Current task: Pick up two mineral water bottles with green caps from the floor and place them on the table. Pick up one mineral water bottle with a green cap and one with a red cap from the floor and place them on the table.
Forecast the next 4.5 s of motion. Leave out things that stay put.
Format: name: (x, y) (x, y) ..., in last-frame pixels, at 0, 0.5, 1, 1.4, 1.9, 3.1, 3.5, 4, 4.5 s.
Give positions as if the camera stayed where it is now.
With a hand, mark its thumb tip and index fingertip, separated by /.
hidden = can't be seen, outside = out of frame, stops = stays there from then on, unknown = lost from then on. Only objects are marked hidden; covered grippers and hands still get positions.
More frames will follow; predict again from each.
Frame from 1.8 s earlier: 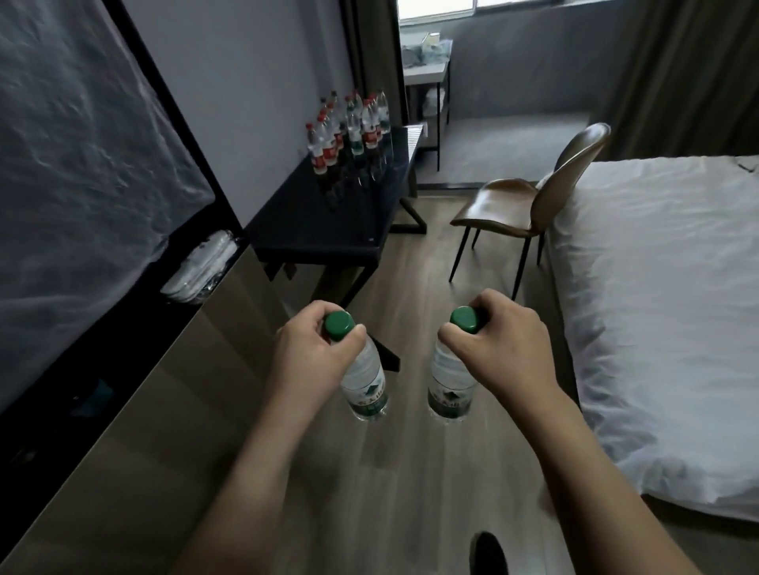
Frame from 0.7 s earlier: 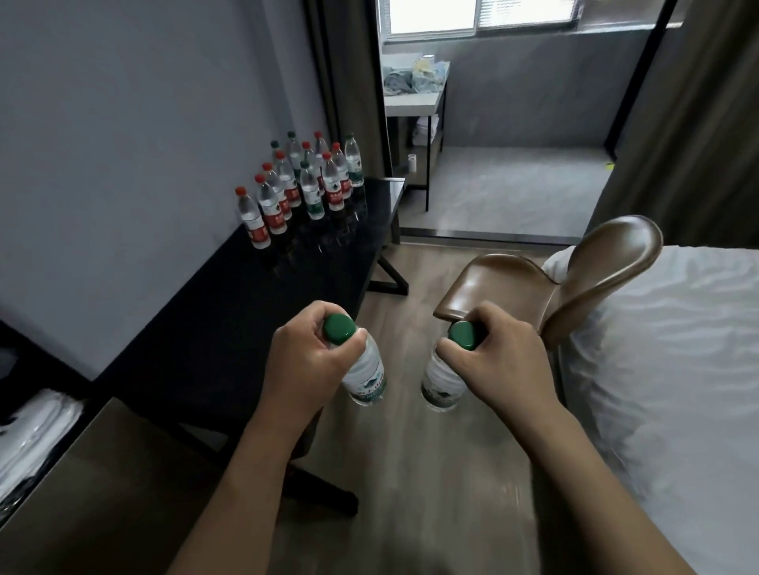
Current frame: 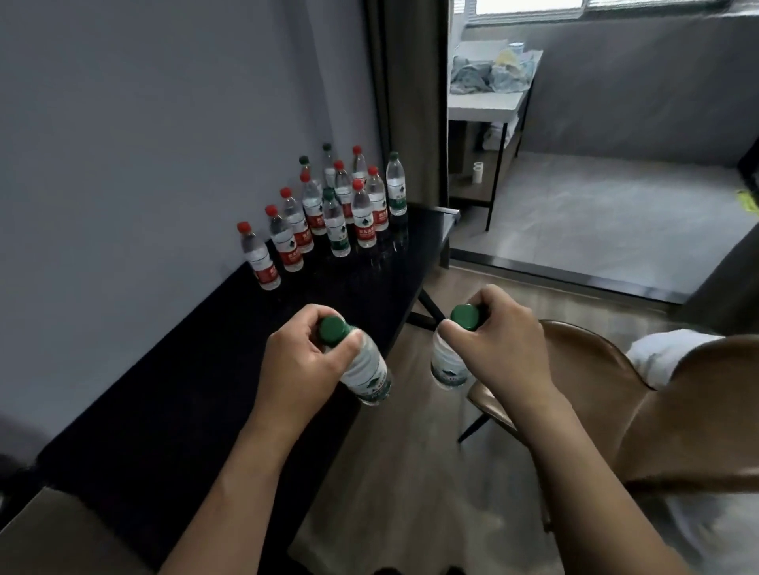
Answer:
green-capped water bottle: (359, 365) (319, 277) (275, 240) (282, 227) (286, 223) (252, 292) hidden hidden hidden
green-capped water bottle: (453, 352) (376, 274) (322, 231) (305, 226) (307, 227) hidden hidden hidden hidden
left hand: (360, 333)/(347, 332) (323, 264)/(314, 263) (283, 240)/(273, 238) (290, 237)/(281, 234) (293, 233)/(283, 232) outside outside unknown
right hand: (447, 322)/(470, 321) (366, 251)/(378, 247) (314, 217)/(324, 212) (303, 224)/(311, 216) (301, 222)/(303, 215) (94, 543)/(25, 547) outside unknown

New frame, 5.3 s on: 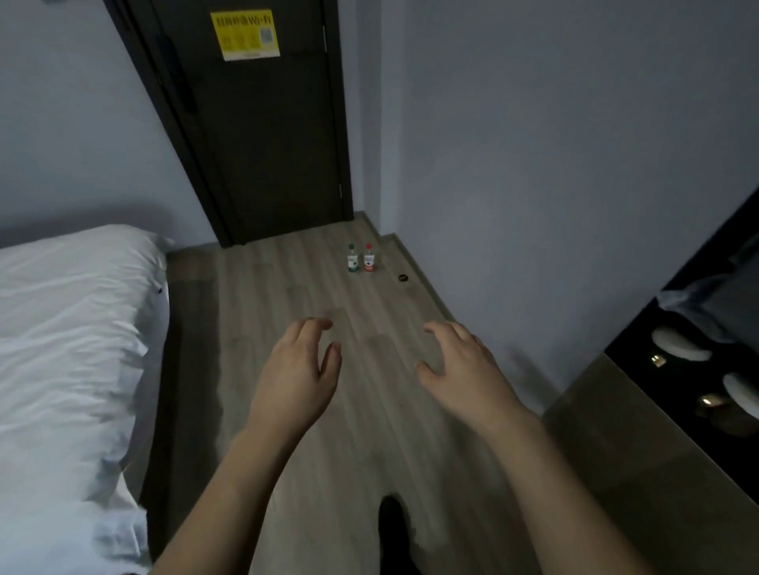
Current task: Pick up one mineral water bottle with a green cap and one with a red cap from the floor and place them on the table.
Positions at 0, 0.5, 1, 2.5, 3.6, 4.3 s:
green-capped water bottle: (352, 258) (352, 258) (352, 258) (352, 258) (348, 244) (328, 139)
red-capped water bottle: (369, 257) (369, 257) (369, 257) (369, 257) (363, 246) (352, 137)
left hand: (337, 342)/(329, 321) (301, 208)/(294, 199) (266, 140)/(264, 135) (323, 140)/(324, 139) (349, 235)/(347, 233) (329, 124)/(324, 121)
right hand: (419, 362)/(425, 325) (366, 220)/(372, 201) (314, 153)/(321, 141) (345, 147)/(351, 146) (359, 237)/(363, 235) (350, 123)/(356, 122)

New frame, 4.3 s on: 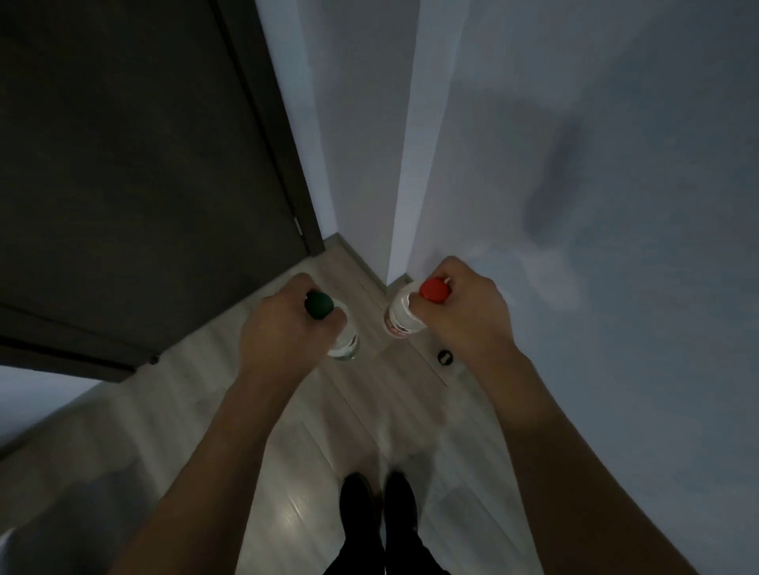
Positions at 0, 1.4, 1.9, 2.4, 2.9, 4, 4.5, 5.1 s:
green-capped water bottle: (337, 330) outside hidden hidden hidden hidden hidden hidden
red-capped water bottle: (410, 311) outside hidden hidden hidden hidden hidden hidden
left hand: (336, 308)/(319, 305) outside unknown
right hand: (413, 296)/(430, 287) outside unknown

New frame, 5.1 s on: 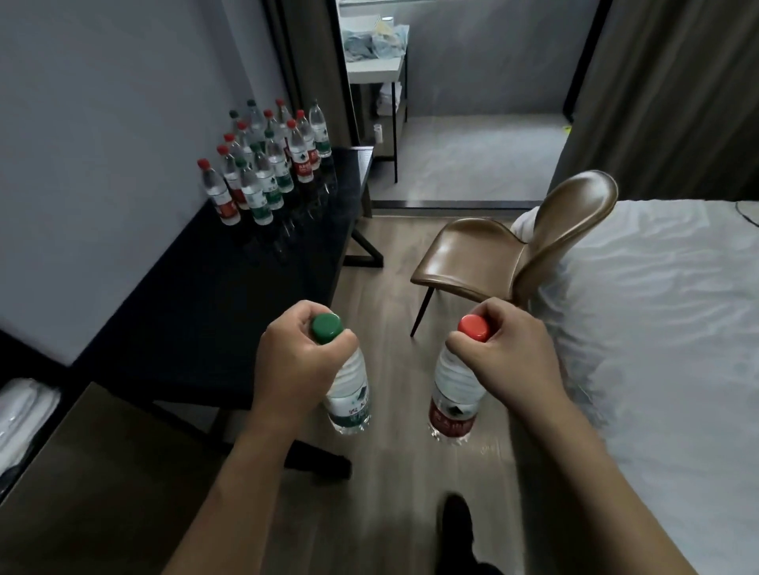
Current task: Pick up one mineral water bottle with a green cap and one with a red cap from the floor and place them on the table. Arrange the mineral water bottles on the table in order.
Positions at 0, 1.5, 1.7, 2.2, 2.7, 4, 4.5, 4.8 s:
green-capped water bottle: (268, 181) (268, 181) (268, 181) (268, 181) (268, 181) (268, 181) (268, 181) (253, 177)
green-capped water bottle: (345, 383) (326, 148) (313, 134) (278, 152) (285, 162) (288, 179) stops
red-capped water bottle: (458, 387) (375, 152) (348, 132) (307, 141) (300, 159) (296, 168) stops
left hand: (346, 339)/(335, 336) (326, 110)/(320, 108) (312, 96)/(306, 94) (274, 112)/(267, 113) (280, 130)/(271, 132) (285, 147)/(283, 149) (253, 150)/(238, 149) (240, 162)/(233, 167)
right hand: (451, 339)/(469, 337) (357, 109)/(366, 110) (336, 93)/(342, 96) (291, 102)/(297, 105) (287, 131)/(288, 127) (288, 143)/(289, 142) (267, 134)/(255, 133) (252, 161)/(246, 158)

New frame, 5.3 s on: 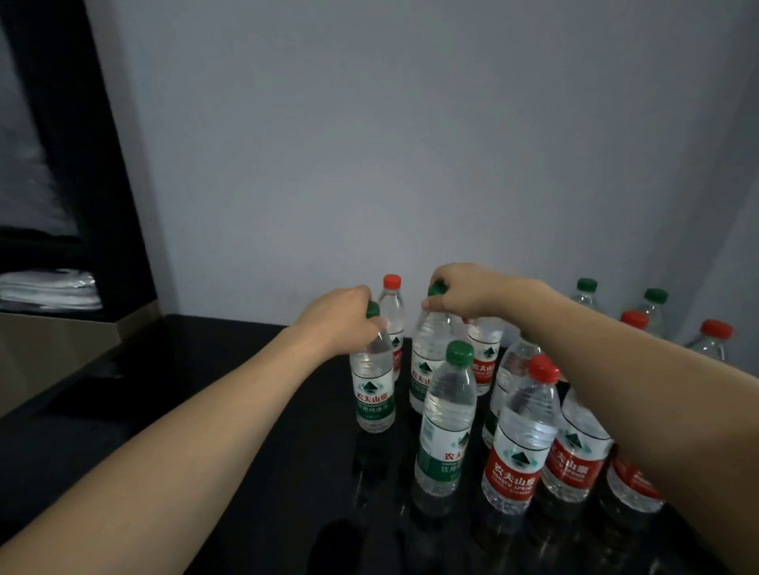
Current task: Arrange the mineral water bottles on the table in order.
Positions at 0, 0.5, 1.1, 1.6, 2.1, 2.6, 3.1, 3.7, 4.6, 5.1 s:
green-capped water bottle: (372, 373) (255, 342) (187, 265) (168, 278) stops
green-capped water bottle: (433, 350) (313, 342) (220, 269) (190, 273) (193, 277) (199, 282) stops
red-capped water bottle: (393, 320) (393, 320) (393, 320) (393, 320) (393, 320) (393, 320) (393, 320) (393, 320) (352, 327) (240, 293)
red-capped water bottle: (433, 328) (433, 328) (433, 328) (433, 328) (433, 328) (433, 328) (433, 328) (433, 328) (416, 326) (290, 298)
left hand: (380, 316)/(366, 316) (269, 271)/(255, 270) (193, 230)/(186, 227) (174, 246)/(168, 243) (175, 246)/(167, 243) (169, 242)/(159, 231) (258, 253)/(249, 235) (364, 265)/(347, 245) (345, 280)/(346, 261) (245, 249)/(239, 230)
right hand: (422, 303)/(434, 297) (303, 276)/(329, 280) (215, 242)/(228, 240) (184, 247)/(195, 245) (186, 252)/(198, 248) (200, 243)/(206, 223) (287, 265)/(289, 238) (449, 262)/(447, 241) (394, 285)/(418, 281) (284, 253)/(306, 249)

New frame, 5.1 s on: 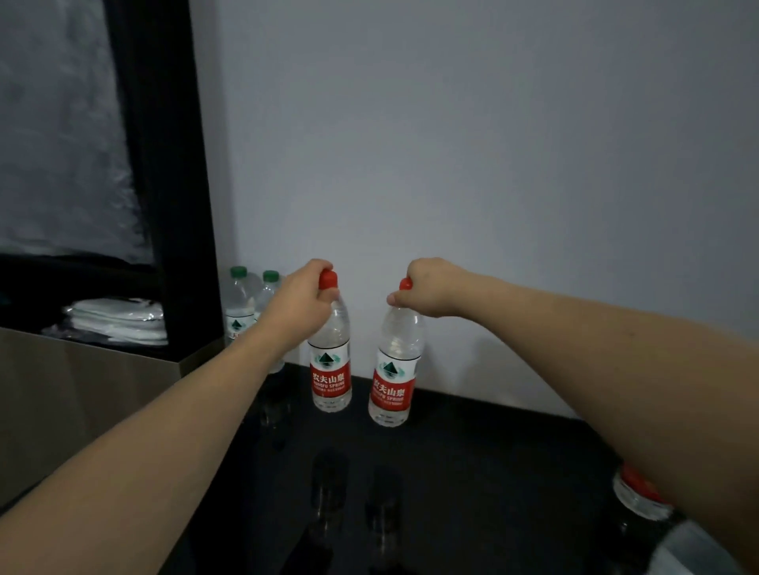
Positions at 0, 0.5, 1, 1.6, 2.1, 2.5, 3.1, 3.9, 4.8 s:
red-capped water bottle: (330, 347) (308, 339) (298, 338) (290, 344) (292, 343) (321, 341) stops
red-capped water bottle: (396, 359) (347, 337) (330, 340) (318, 340) (320, 340) (343, 329) stops
red-capped water bottle: (669, 450) (669, 450) (669, 450) (669, 450) (669, 450) (669, 450) (669, 450) (685, 425) (512, 331)
red-capped water bottle: outside outside outside outside outside outside outside outside (730, 329)
left hand: (337, 289)/(331, 265) (316, 292)/(313, 281) (302, 285)/(304, 275) (302, 283)/(302, 272) (303, 284)/(300, 269) (295, 270)/(296, 251) (543, 249)/(509, 209) (734, 366)/(690, 327) (532, 265)/(522, 250)
right hand: (388, 296)/(416, 292) (339, 286)/(362, 288) (322, 289)/(342, 294) (310, 285)/(331, 291) (311, 285)/(331, 285) (346, 278)/(363, 262) (708, 306)/(673, 246) outside (664, 235)/(674, 217)

